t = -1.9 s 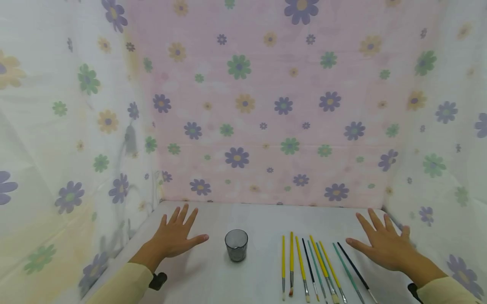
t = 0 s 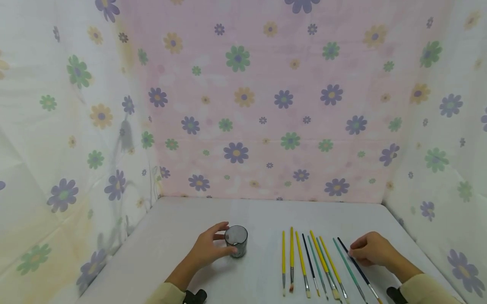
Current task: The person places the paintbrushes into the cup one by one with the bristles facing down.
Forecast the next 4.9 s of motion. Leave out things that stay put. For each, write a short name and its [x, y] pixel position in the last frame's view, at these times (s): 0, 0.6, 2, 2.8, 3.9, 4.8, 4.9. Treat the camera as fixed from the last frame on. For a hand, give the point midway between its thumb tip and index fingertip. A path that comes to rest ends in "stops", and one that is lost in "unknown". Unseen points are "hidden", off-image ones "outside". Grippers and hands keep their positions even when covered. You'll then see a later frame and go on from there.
dark navy paintbrush: [359, 269] [359, 269] [339, 232] [308, 204] [264, 217] [258, 225] [258, 225]
left hand: [228, 235] [234, 236] [238, 238] [238, 238] [240, 234] stops
right hand: [344, 251] [344, 255] [330, 215] [307, 190] [265, 206] [256, 216] [256, 216]

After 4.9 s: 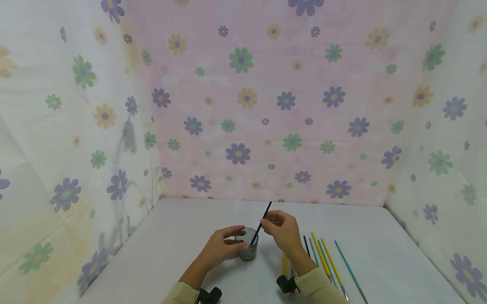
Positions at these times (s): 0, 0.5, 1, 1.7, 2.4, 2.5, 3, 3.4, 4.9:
right hand: [258, 218] [257, 217] [260, 215] [278, 222] [308, 235] [314, 237] [334, 247] [339, 254] [335, 240]

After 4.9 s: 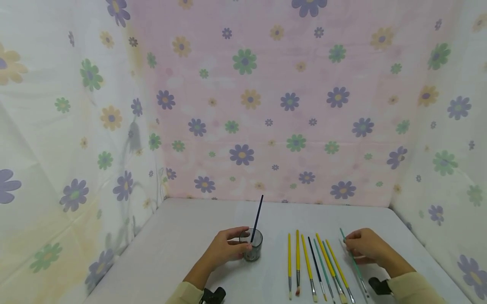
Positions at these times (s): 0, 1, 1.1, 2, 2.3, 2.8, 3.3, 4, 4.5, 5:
teal paintbrush: [354, 262] [337, 240] [333, 237] [310, 209] [302, 206] [288, 209] [276, 216] [266, 224] [263, 228] [257, 225]
right hand: [339, 241] [328, 220] [325, 217] [311, 196] [304, 196] [289, 199] [276, 206] [263, 214] [260, 219] [260, 219]

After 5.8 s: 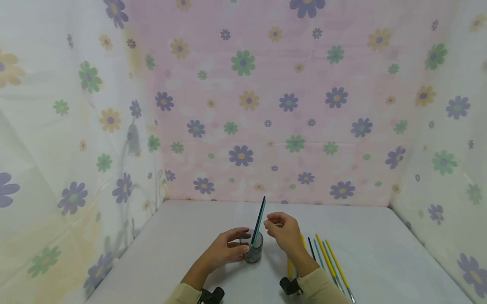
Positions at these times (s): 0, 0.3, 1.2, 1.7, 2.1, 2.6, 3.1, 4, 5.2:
yellow paintbrush: [341, 272] [341, 272] [341, 272] [341, 272] [341, 272] [341, 272] [339, 270] [340, 271] [334, 252]
right hand: [261, 218] [264, 219] [287, 224] [305, 228] [318, 234] [332, 250] [329, 256] [331, 258] [327, 234]

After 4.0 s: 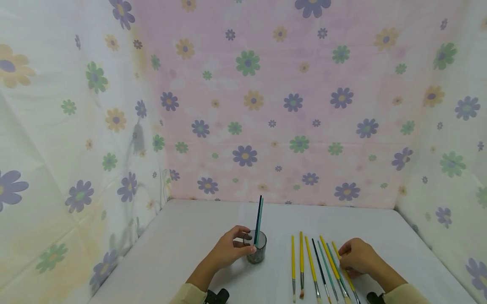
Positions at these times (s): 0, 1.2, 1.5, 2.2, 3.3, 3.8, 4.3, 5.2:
yellow paintbrush: [346, 274] [340, 254] [333, 239] [315, 212] [279, 217] [272, 224] [268, 230] [269, 228]
right hand: [335, 260] [331, 235] [324, 222] [315, 200] [277, 209] [269, 218] stops

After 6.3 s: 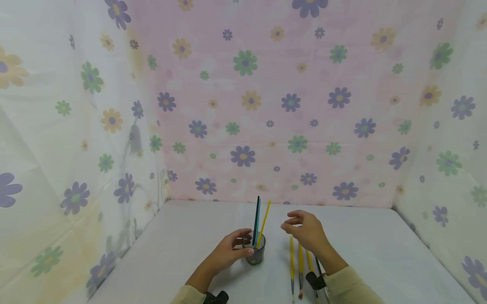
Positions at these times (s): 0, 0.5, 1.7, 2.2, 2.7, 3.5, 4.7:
teal paintbrush with white tip: [336, 270] [336, 270] [336, 270] [338, 274] [345, 274] [353, 272] [347, 230]
right hand: [279, 220] [299, 227] [328, 253] [331, 256] [333, 259] [339, 252] [341, 207]

